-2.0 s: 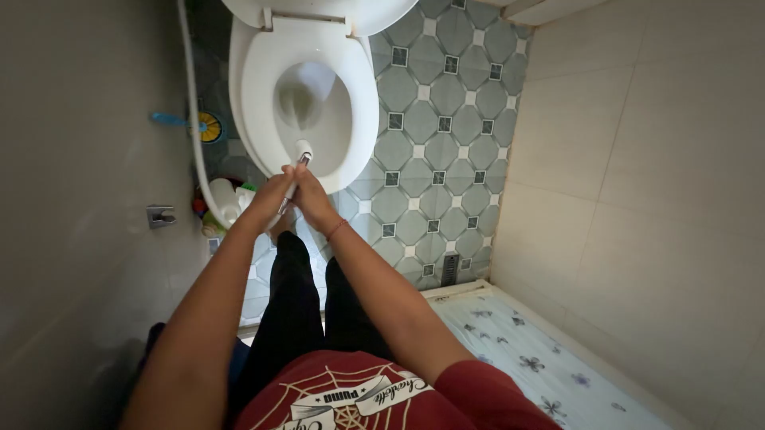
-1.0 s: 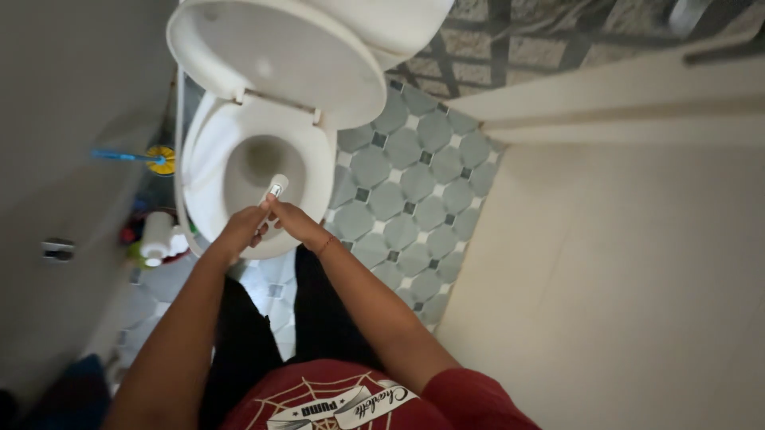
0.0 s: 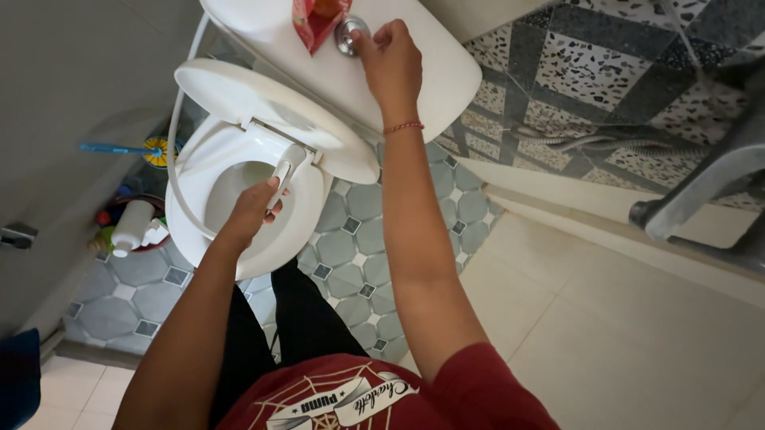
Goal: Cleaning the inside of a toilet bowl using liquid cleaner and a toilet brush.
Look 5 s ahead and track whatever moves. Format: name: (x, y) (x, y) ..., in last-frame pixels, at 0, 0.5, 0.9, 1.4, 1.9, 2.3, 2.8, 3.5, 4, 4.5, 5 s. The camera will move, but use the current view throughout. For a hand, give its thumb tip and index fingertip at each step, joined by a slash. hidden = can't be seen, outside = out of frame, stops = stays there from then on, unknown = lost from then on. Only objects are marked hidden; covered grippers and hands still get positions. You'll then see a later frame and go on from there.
white bidet sprayer: (286, 170) (301, 163) (300, 166) (306, 158) (306, 152) (291, 187) (242, 257) (207, 262) (227, 233) (255, 243) (274, 268)
left hand: (274, 178)/(288, 196) (286, 172)/(299, 191) (289, 175)/(298, 194) (290, 159)/(303, 187) (297, 152)/(305, 183) (285, 191)/(288, 215) (239, 263)/(240, 268) (196, 272)/(204, 282) (211, 257)/(221, 252) (242, 261)/(247, 252) (268, 280)/(269, 269)
right hand: (355, 34)/(377, 46) (350, 37)/(381, 41) (349, 34)/(381, 39) (356, 27)/(383, 35) (360, 24)/(384, 32) (385, 73)/(404, 56) (238, 268)/(238, 261) (195, 268)/(191, 261) (225, 243)/(219, 236) (243, 258)/(234, 248) (241, 285)/(232, 272)

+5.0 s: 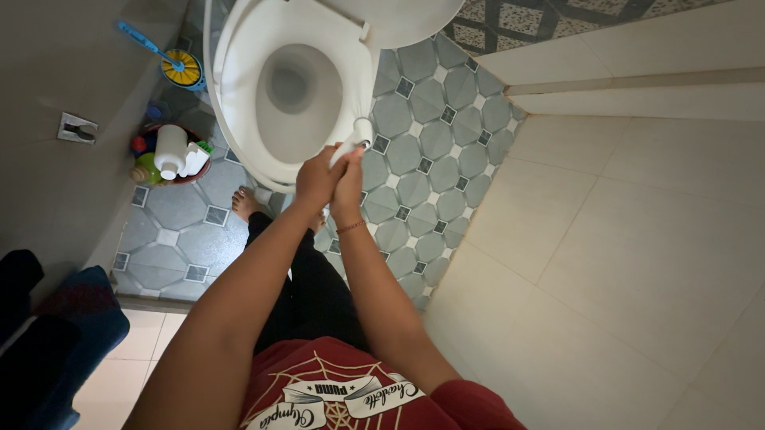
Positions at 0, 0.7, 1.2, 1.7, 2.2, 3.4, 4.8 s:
white bidet sprayer: (355, 139) (301, 95) (308, 85) (310, 89) (303, 73) (263, 134) (372, 158)
left hand: (350, 155)/(342, 152) (295, 118)/(290, 115) (300, 112)/(286, 101) (304, 120)/(296, 109) (297, 124)/(293, 96) (273, 169)/(267, 158) (362, 188)/(348, 167)
right hand: (334, 148)/(315, 146) (316, 107)/(296, 107) (311, 97)/(294, 101) (309, 99)/(293, 107) (311, 99)/(295, 105) (274, 142)/(260, 154) (332, 172)/(327, 163)

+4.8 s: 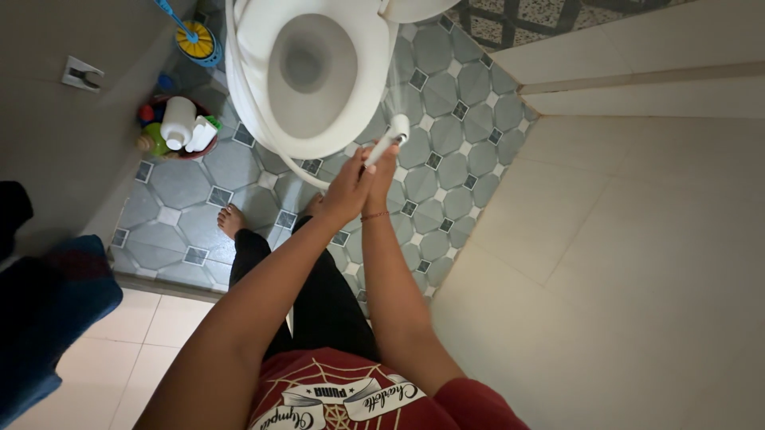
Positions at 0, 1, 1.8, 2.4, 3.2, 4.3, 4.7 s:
white bidet sprayer: (391, 136) (267, 120) (346, 89) (353, 133) (235, 143) (111, 79) (122, 81)
left hand: (381, 164)/(366, 145) (276, 166)/(264, 148) (325, 138)/(315, 116) (340, 160)/(328, 146) (207, 164)/(216, 150) (99, 106)/(94, 77) (138, 123)/(126, 95)
right hand: (348, 150)/(343, 142) (279, 126)/(267, 140) (351, 103)/(328, 99) (348, 138)/(329, 137) (221, 158)/(232, 146) (114, 94)/(108, 65) (147, 96)/(112, 62)

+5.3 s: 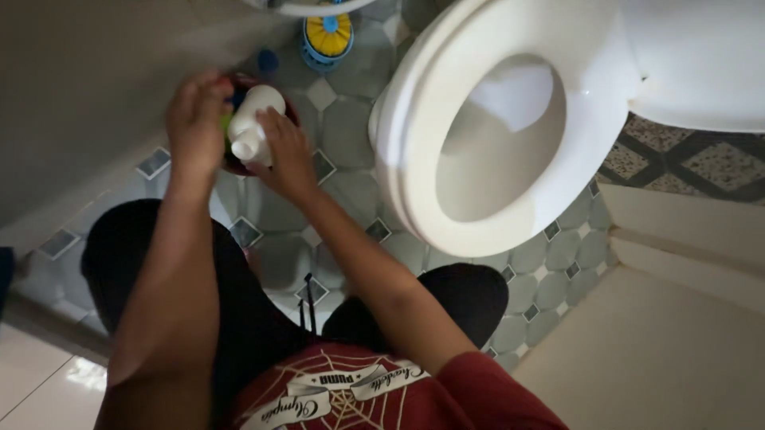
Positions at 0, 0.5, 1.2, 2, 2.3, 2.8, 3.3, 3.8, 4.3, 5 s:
blue cleaner bottle with red cap: (235, 94) (235, 94) (235, 94) (267, 118) (266, 114) (261, 112) (279, 114) (404, 183) (505, 186) (523, 195)
white plastic bottle: (255, 121) (273, 104) (326, 133) stops
green bottle with beige cap: (226, 123) (226, 123) (226, 123) (226, 123) (253, 161) (260, 159) (273, 165) stops
small red bucket: (255, 129) (255, 129) (242, 131) (288, 141) (295, 145) stops
left hand: (216, 87)/(218, 73) (201, 79)/(195, 68) (210, 112)/(188, 108) (263, 129)/(257, 118) (262, 119)/(257, 104) (272, 103)/(258, 93) (291, 77)/(265, 77) (438, 115)/(461, 87) (516, 106)/(507, 98) (486, 150)/(479, 117)
right hand: (245, 160)/(258, 113) (266, 119)/(292, 85) (262, 150)/(308, 134) (320, 145)/(357, 132) (269, 150)/(268, 124) (264, 145)/(278, 112) (267, 129)/(286, 110) (367, 199)/(397, 151) (483, 201)/(501, 155) (511, 214)/(509, 175)

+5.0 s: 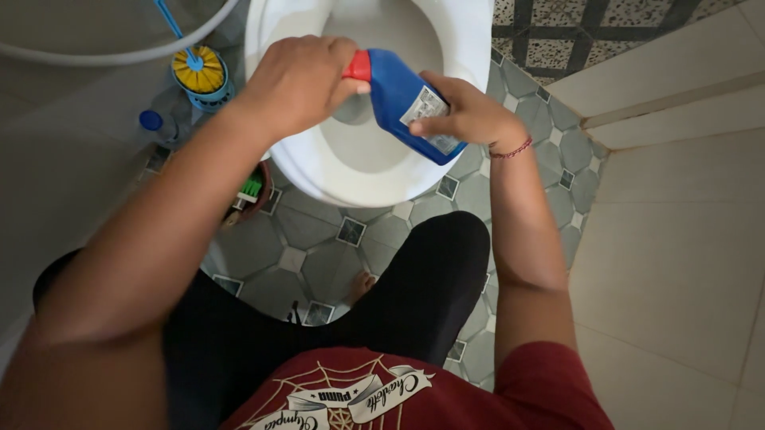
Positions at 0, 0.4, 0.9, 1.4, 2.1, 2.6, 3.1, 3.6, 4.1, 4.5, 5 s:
blue cleaner bottle with red cap: (409, 105) (408, 100) (398, 106) (416, 64) (384, 43) (354, 69) (358, 76) (355, 81) (347, 59) (409, 55) (446, 53)
left hand: (366, 86)/(344, 60) (366, 82)/(342, 69) (340, 81)/(336, 71) (347, 13)/(343, 23) (386, 86)/(374, 33) (366, 90)/(380, 46) (372, 109)/(383, 85) (374, 116)/(379, 86) (375, 93)/(367, 32) (404, 78)/(384, 42) (324, 91)/(312, 59)
right hand: (410, 129)/(401, 98) (408, 124)/(408, 85) (398, 133)/(399, 94) (401, 76)/(425, 44) outside/(433, 41) (340, 78)/(376, 70) (359, 63)/(389, 68) (350, 87)/(354, 43) (368, 84)/(381, 52) (385, 103)/(415, 63) (441, 72)/(466, 51)

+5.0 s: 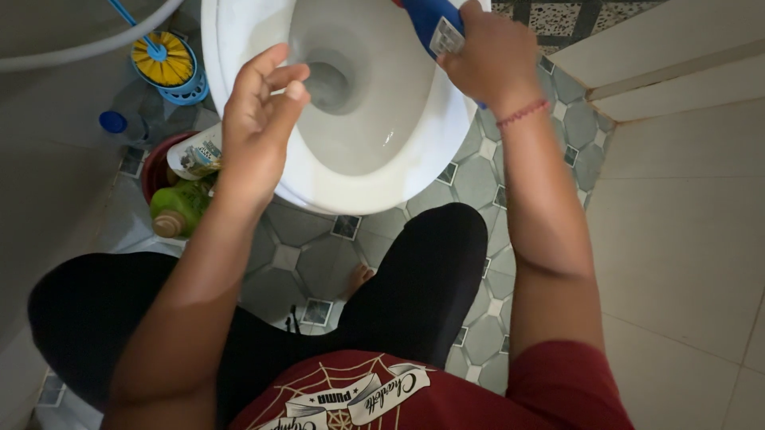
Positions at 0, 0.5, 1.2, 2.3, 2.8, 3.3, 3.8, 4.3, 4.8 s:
blue cleaner bottle with red cap: (440, 29) (399, 44) (442, 57) (401, 64) (379, 77) (398, 47) (358, 40) (384, 51) outside
left hand: (297, 88)/(283, 49) (280, 100)/(271, 66) (305, 96)/(294, 64) (408, 93)/(391, 38) (408, 89)/(396, 80) (409, 83)/(389, 53) (338, 23)/outside (389, 72)/outside (495, 76)/outside
right hand: (434, 51)/(462, 26) (399, 59)/(408, 26) (440, 77)/(443, 41) (419, 5)/(457, 45) outside/(454, 39) outside/(424, 9) (423, 5)/(450, 49) (417, 6)/(429, 32) outside

